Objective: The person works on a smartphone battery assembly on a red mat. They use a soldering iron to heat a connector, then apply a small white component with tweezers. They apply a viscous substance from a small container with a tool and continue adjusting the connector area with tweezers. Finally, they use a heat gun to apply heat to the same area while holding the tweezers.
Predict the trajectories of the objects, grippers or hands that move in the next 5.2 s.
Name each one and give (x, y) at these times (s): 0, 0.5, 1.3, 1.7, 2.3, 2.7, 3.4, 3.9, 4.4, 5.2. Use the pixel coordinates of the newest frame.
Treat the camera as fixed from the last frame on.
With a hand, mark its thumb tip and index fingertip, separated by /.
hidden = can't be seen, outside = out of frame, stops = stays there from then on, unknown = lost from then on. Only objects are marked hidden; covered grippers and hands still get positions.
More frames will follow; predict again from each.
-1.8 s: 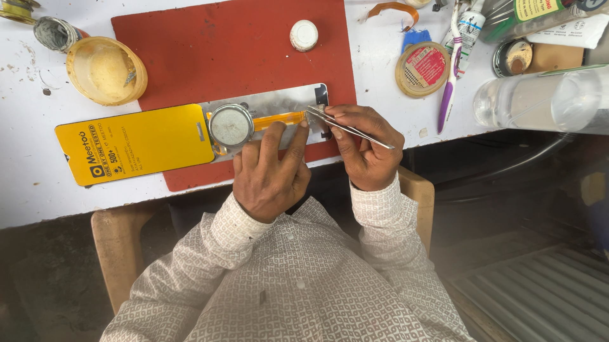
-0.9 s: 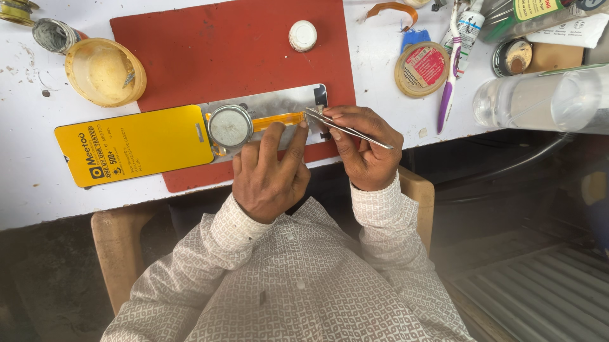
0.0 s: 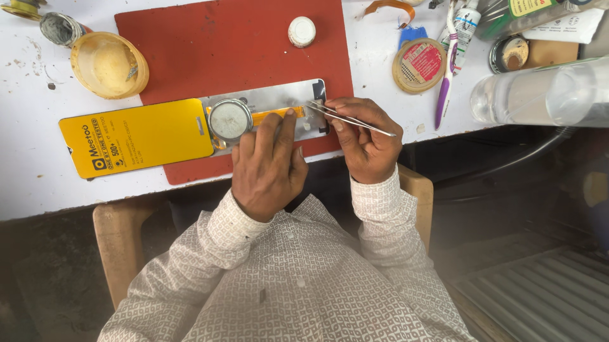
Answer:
metal tweezers: (352, 121) (355, 113) (359, 111) (359, 113) (357, 113) (358, 112) (370, 123) (374, 125) (368, 126) (351, 124)
left hand: (293, 151)/(288, 113) (288, 117)/(280, 115) (286, 105)/(272, 96) (285, 105)/(272, 93) (285, 105)/(271, 94) (286, 106)/(273, 99) (264, 171)/(253, 169) (312, 153)/(304, 131) (306, 145)/(302, 122) (308, 139)/(303, 115)
right hand: (335, 119)/(338, 106) (336, 112)/(341, 101) (339, 112)/(344, 100) (338, 114)/(343, 101) (337, 113)/(342, 101) (339, 113)/(344, 101) (355, 122)/(363, 110) (358, 124)/(366, 113) (353, 126)/(361, 112) (337, 121)/(342, 109)

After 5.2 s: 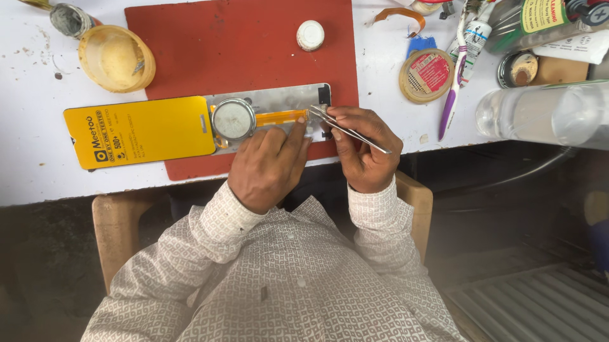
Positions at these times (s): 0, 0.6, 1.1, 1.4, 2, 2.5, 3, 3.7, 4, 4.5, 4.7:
right hand: (335, 128)/(340, 116) (335, 124)/(340, 114) (334, 125)/(339, 113) (334, 125)/(339, 113) (334, 124)/(339, 114) (333, 126)/(338, 114) (333, 126)/(338, 115) (337, 130)/(345, 120) (340, 133)/(346, 124) (346, 136)/(355, 128) (347, 139)/(356, 130)

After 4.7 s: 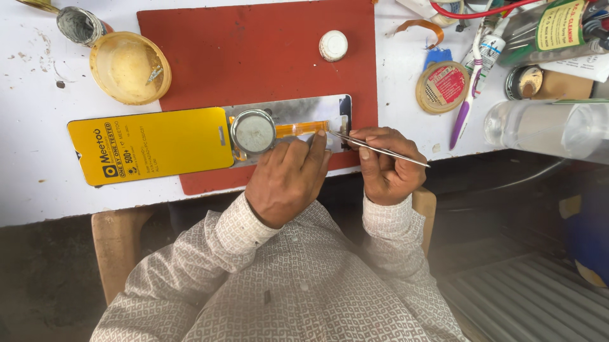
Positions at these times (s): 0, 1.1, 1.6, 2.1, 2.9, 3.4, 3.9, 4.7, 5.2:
metal tweezers: (379, 149) (409, 104) (388, 86) (385, 94) (385, 94) (385, 94) (385, 94) (385, 94) (441, 104)
black heat gun with hose: hidden hidden hidden hidden hidden (207, 317) outside (244, 278) (237, 218)
left hand: (325, 157)/(320, 131) (321, 150)/(316, 133) (318, 147)/(313, 134) (305, 183)/(306, 172) (156, 241)/(144, 227) (361, 322)/outside outside outside/(229, 271) outside/(245, 216)
right hand: (363, 146)/(373, 138) (401, 98)/(409, 89) (383, 86)/(390, 86) outside unknown

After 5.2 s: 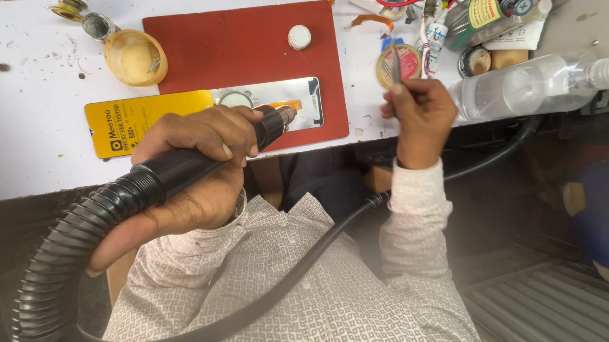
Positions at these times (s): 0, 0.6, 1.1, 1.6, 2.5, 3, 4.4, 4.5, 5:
metal tweezers: (397, 74) (478, 214) (359, 177) (345, 130) (154, 47) (162, 46) (159, 49) (157, 46) (152, 55)
black heat gun with hose: (209, 154) (204, 139) (226, 154) (153, 168) outside outside outside outside outside
left hand: (104, 256)/(216, 152) (87, 246)/(214, 135) (154, 225)/(232, 143) outside/(112, 212) outside outside outside outside outside
right hand: (396, 86)/(402, 85) (489, 215)/(472, 214) (372, 178)/(364, 174) (333, 131)/(338, 120) (141, 51)/(137, 40) (148, 43)/(144, 37) (150, 54)/(143, 39) (147, 51)/(141, 36) (142, 58)/(134, 44)

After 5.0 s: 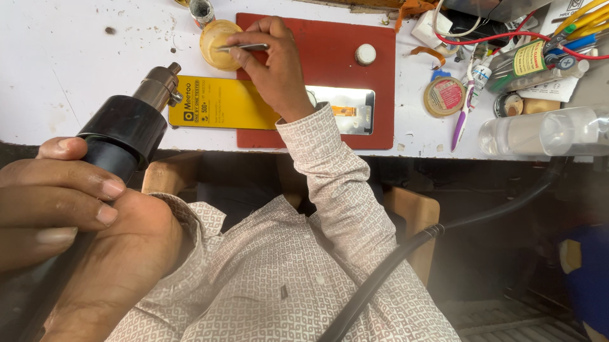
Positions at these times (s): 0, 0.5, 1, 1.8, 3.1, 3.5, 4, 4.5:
metal tweezers: (244, 48) (243, 37) (394, 123) (388, 137) (381, 136) (387, 137) (383, 136) (388, 136)
black heat gun with hose: (107, 161) (107, 161) (233, 162) (347, 126) stops
left hand: outside/(74, 219) (29, 303)/(83, 215) (238, 212)/(212, 182) (323, 151)/(346, 127) (325, 143)/(347, 127) (327, 138)/(346, 126) (325, 144)/(348, 126) (331, 139)/(351, 124)
right hand: (229, 49)/(226, 37) (229, 38)/(227, 24) (389, 126)/(393, 110) (380, 135)/(384, 127) (376, 134)/(377, 128) (379, 134)/(382, 127) stops

